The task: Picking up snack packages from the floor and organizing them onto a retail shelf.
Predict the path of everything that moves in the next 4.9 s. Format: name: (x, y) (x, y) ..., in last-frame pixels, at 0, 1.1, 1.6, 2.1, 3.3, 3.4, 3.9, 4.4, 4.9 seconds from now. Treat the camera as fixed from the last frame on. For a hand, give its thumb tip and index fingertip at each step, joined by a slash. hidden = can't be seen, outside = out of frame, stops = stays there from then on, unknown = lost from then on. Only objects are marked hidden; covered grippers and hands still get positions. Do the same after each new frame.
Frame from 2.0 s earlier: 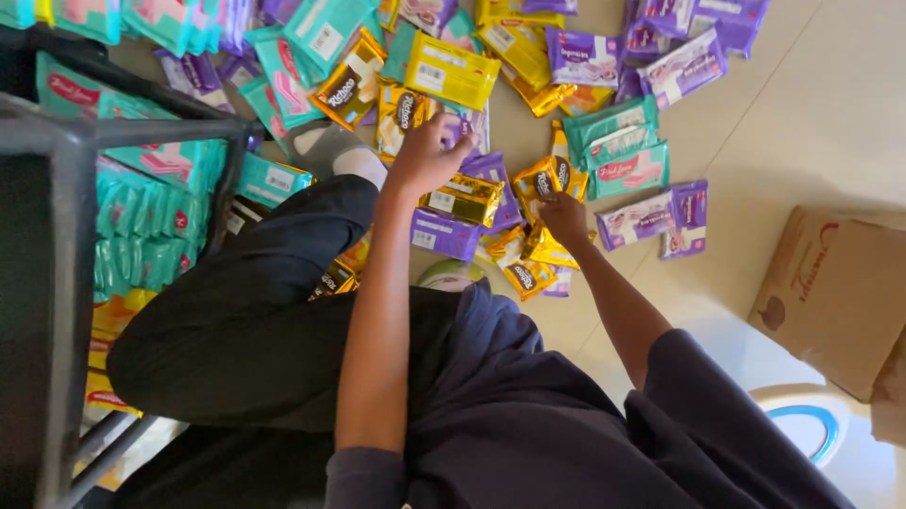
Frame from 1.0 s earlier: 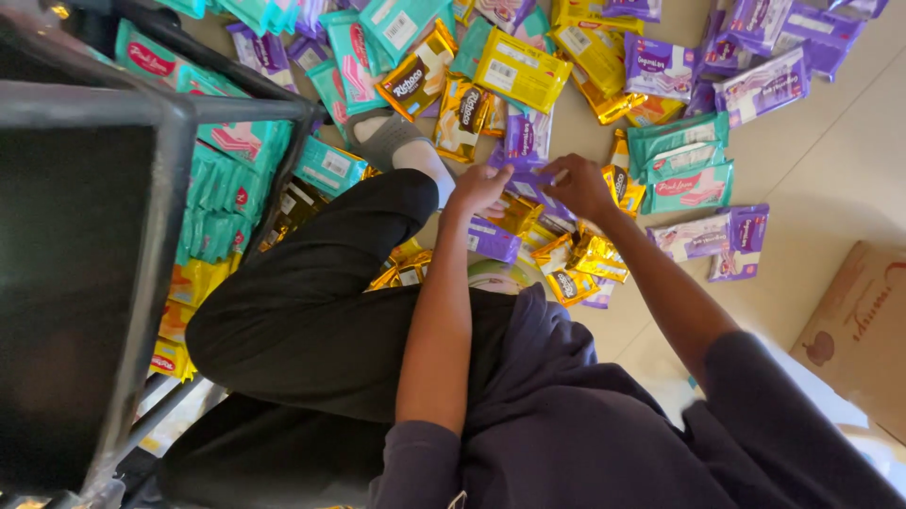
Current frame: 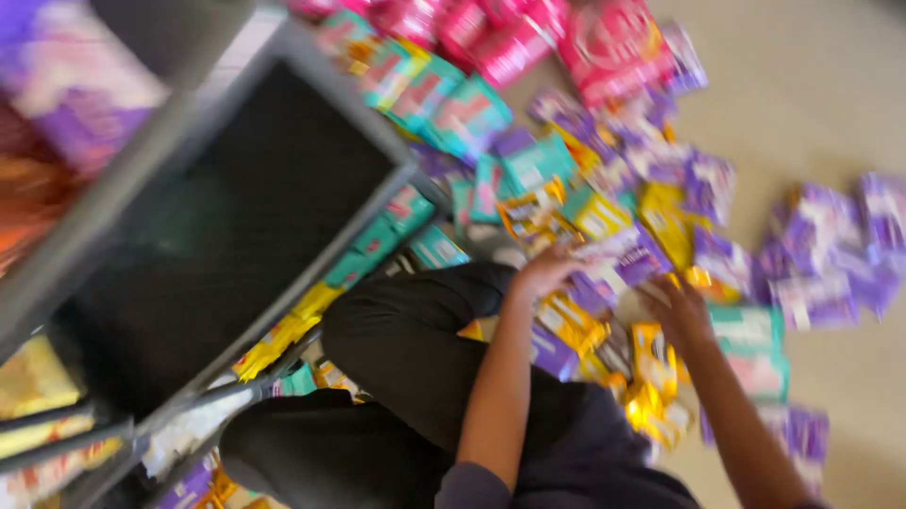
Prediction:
purple and white wafer pack: (619, 264) (137, 280) outside outside outside outside outside stops
left hand: (590, 265)/(588, 244) (319, 283)/(226, 227) (83, 169)/outside (186, 180)/(74, 157) (295, 277)/(228, 258) (321, 293)/(270, 274) (325, 383)/(280, 375) (351, 377)/(314, 374) (622, 313)/(599, 303)
right hand: (648, 302)/(646, 278) (362, 202)/(343, 91) (171, 109)/(101, 28) (113, 111)/(89, 88) (143, 126)/(65, 54) (140, 124)/(59, 54) (175, 96)/(127, 10) unknown

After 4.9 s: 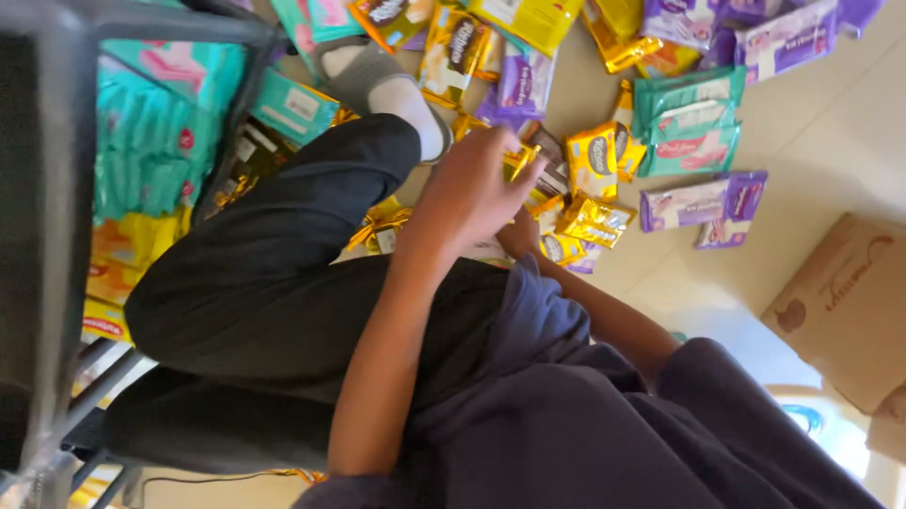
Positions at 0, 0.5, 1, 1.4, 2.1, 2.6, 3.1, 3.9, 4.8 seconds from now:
brown Richoco wafer pack: (549, 163) (549, 163) (564, 156) (557, 165) (553, 172) (543, 165) (577, 128) outside hidden
yellow Richoco wafer pack: (593, 160) (593, 160) (593, 160) (620, 156) (630, 158) (607, 186) stops
left hand: (534, 169)/(504, 154) (501, 179)/(492, 194) (503, 174)/(493, 185) (507, 170)/(497, 174) (517, 170)/(501, 181) (535, 162)/(531, 162) (537, 130)/(524, 116) outside unknown
right hand: (498, 224)/(509, 207) (513, 191)/(521, 193) (540, 177)/(552, 161) (560, 162)/(570, 142) (543, 174)/(559, 151) (539, 197)/(552, 177) (587, 192)/(617, 110) outside unknown

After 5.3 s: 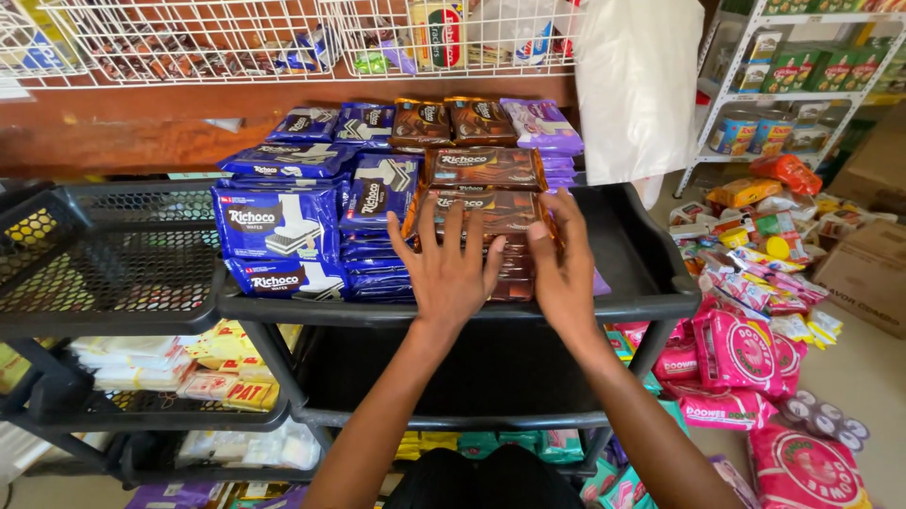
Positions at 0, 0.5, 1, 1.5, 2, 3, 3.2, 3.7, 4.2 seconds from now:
brown Richoco wafer pack: (478, 215) (473, 215) (465, 214) (480, 215) (455, 204) hidden hidden hidden hidden
left hand: (500, 237)/(473, 215) (509, 235)/(488, 198) (505, 234)/(486, 203) (511, 261)/(490, 210) (505, 455)/(493, 420) outside outside outside outside
right hand: (539, 227)/(545, 198) (561, 183)/(505, 186) (561, 188)/(523, 187) (608, 206)/(577, 194) outside outside outside outside outside

